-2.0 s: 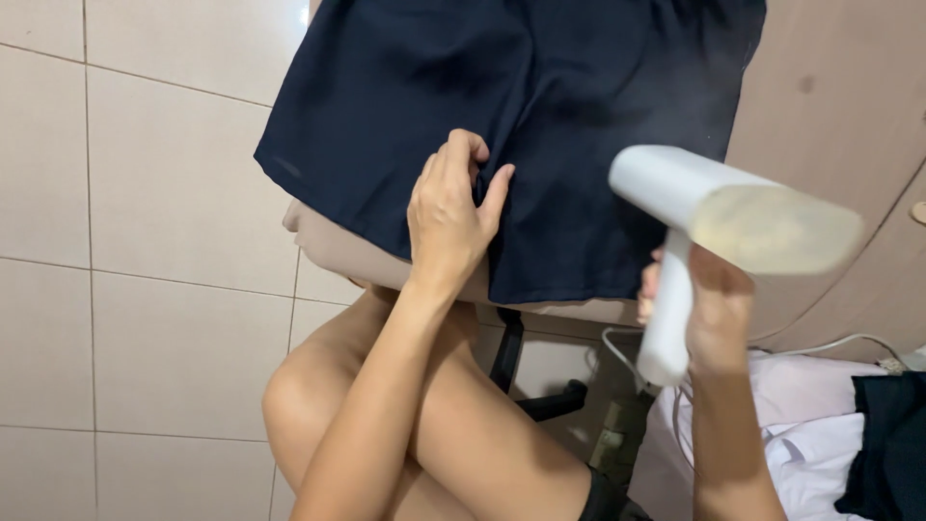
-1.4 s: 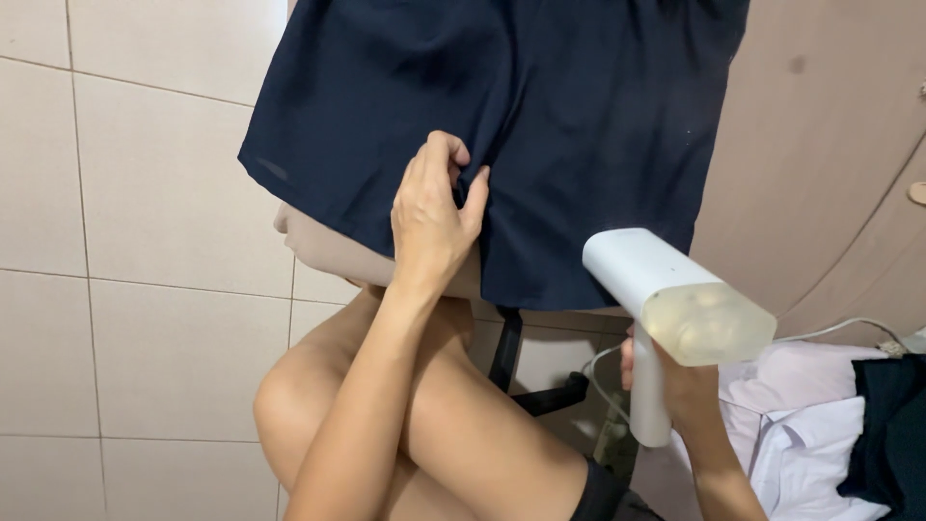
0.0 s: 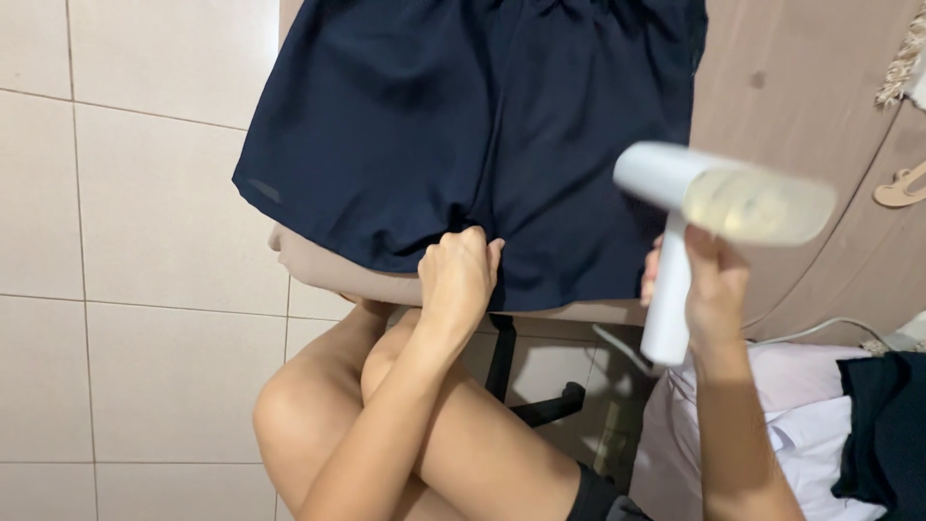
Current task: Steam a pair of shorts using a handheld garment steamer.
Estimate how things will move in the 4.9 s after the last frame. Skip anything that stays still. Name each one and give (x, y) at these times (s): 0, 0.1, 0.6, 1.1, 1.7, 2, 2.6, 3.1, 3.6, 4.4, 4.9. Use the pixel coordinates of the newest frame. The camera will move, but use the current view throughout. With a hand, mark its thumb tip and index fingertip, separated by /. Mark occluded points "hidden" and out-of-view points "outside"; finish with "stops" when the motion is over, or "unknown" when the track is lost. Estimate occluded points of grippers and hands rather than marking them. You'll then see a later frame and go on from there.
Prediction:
white handheld garment steamer: (690, 200) (704, 155) (679, 241) (693, 252) (703, 189) (647, 164) (630, 227) (616, 247) (617, 300) (661, 214) (691, 103)
left hand: (501, 238)/(480, 258) (501, 239)/(479, 258) (499, 246)/(480, 257) (489, 258)/(467, 275) (472, 152)/(454, 151) (470, 134)/(457, 153) (475, 126)/(451, 147) (485, 138)/(471, 114) (501, 156)/(520, 128) (554, 335)/(575, 299) (552, 331)/(564, 296)
right hand: (697, 224)/(662, 242) (714, 181)/(675, 206) (686, 267)/(657, 282) (695, 283)/(666, 287) (706, 212)/(669, 236) (660, 187)/(631, 211) (637, 254)/(616, 265) (619, 277)/(605, 280) (621, 336)/(606, 336) (668, 240)/(641, 257) (705, 125)/(666, 162)

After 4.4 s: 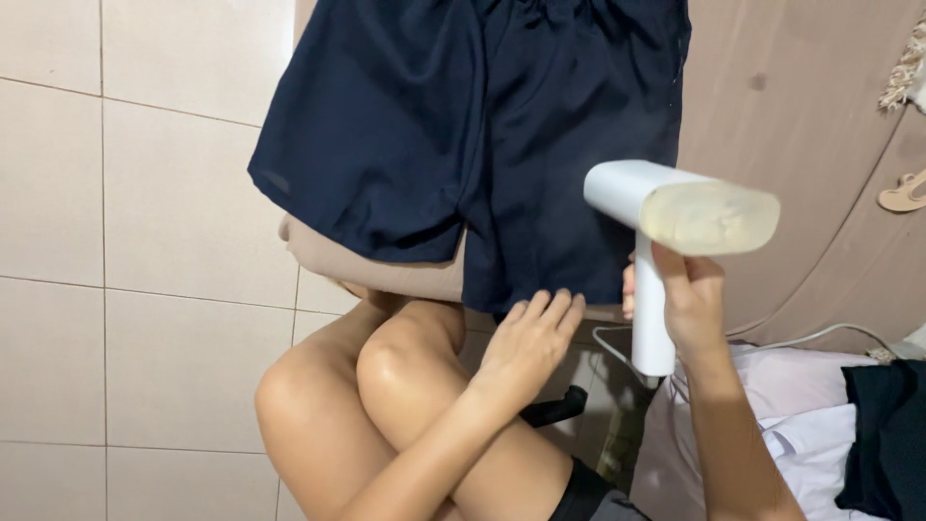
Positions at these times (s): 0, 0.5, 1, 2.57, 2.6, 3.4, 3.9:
white handheld garment steamer: (654, 213) (682, 100) (668, 242) (760, 215) (772, 188) (748, 134) (748, 134)
navy blue shorts: (482, 124) (485, 122) (487, 123) (488, 130) (484, 129) (509, 110) (562, 83)
left hand: (549, 334)/(570, 298) (547, 331)/(560, 295) (496, 256)/(474, 264) (475, 241)/(449, 252) (468, 235)/(444, 240) (449, 226)/(429, 152) (433, 211)/(400, 163)
right hand: (663, 239)/(636, 257) (698, 123)/(662, 161) (671, 268)/(645, 281) (723, 249)/(747, 241) (730, 230)/(759, 223) unknown

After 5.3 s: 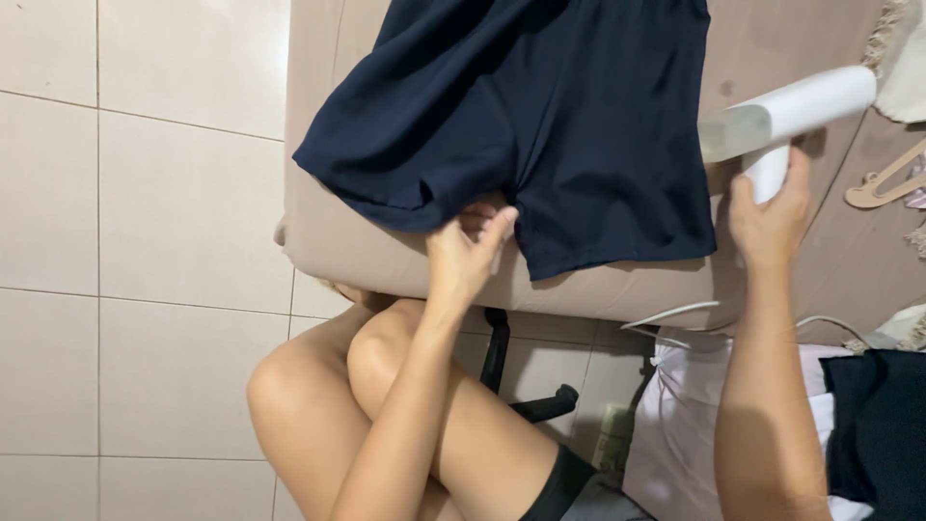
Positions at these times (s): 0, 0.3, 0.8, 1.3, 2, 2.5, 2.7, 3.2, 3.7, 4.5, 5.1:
white handheld garment steamer: (778, 124) (801, 199) (584, 224) (569, 248) (565, 262) (574, 288) (578, 292) (559, 230) (550, 207) (538, 204) (547, 225)
navy blue shorts: (538, 101) (529, 106) (530, 107) (520, 112) (522, 114) (522, 115) (522, 115) (519, 119) stops
left hand: (519, 219)/(496, 220) (494, 201)/(470, 205) (494, 205)/(473, 207) (446, 164)/(437, 181) (470, 170)/(457, 202) (465, 168)/(456, 201) (466, 170)/(454, 200) (470, 175)/(452, 194) (452, 174)/(445, 202) stops
right hand: (747, 185)/(780, 158) (751, 232)/(769, 219) (562, 256)/(567, 258) (554, 280)/(562, 284) (553, 295)/(556, 298) (560, 320)/(564, 318) (567, 326)/(571, 321) (546, 264)/(555, 266) (542, 245)/(549, 248) (529, 238)/(538, 242) (546, 266)/(555, 254)

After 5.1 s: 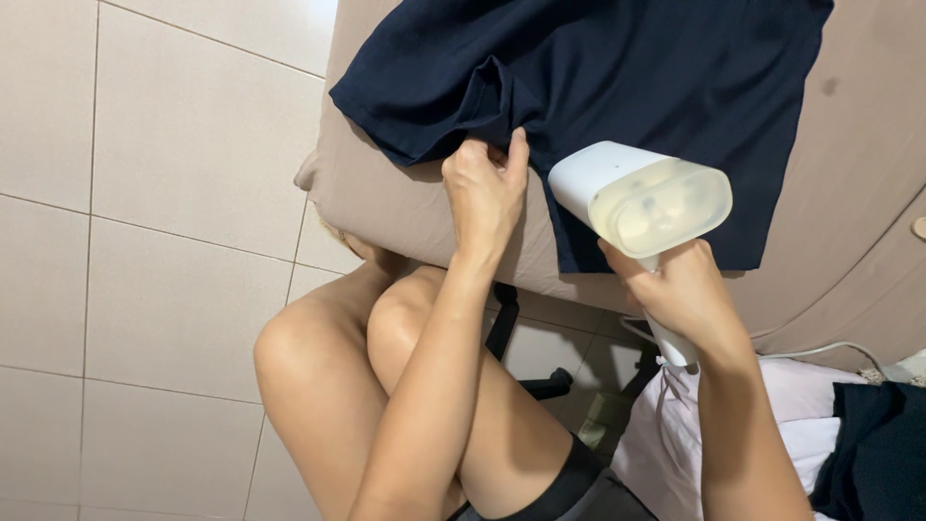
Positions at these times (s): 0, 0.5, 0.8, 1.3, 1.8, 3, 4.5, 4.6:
white handheld garment steamer: (631, 203) (636, 181) (633, 205) (636, 257) (633, 292) (826, 254) outside outside
navy blue shorts: (608, 80) (610, 75) (608, 80) (606, 83) (600, 88) (613, 89) outside outside
left hand: (520, 129)/(505, 165) (519, 129)/(504, 163) (519, 130)/(502, 164) (519, 130)/(501, 163) (518, 131)/(499, 164) (532, 160)/(514, 156) unknown
right hand: (608, 247)/(616, 235) (610, 223)/(615, 224) (608, 245)/(615, 245) (602, 289)/(606, 290) (608, 346)/(596, 313) (753, 280)/(761, 271) outside outside

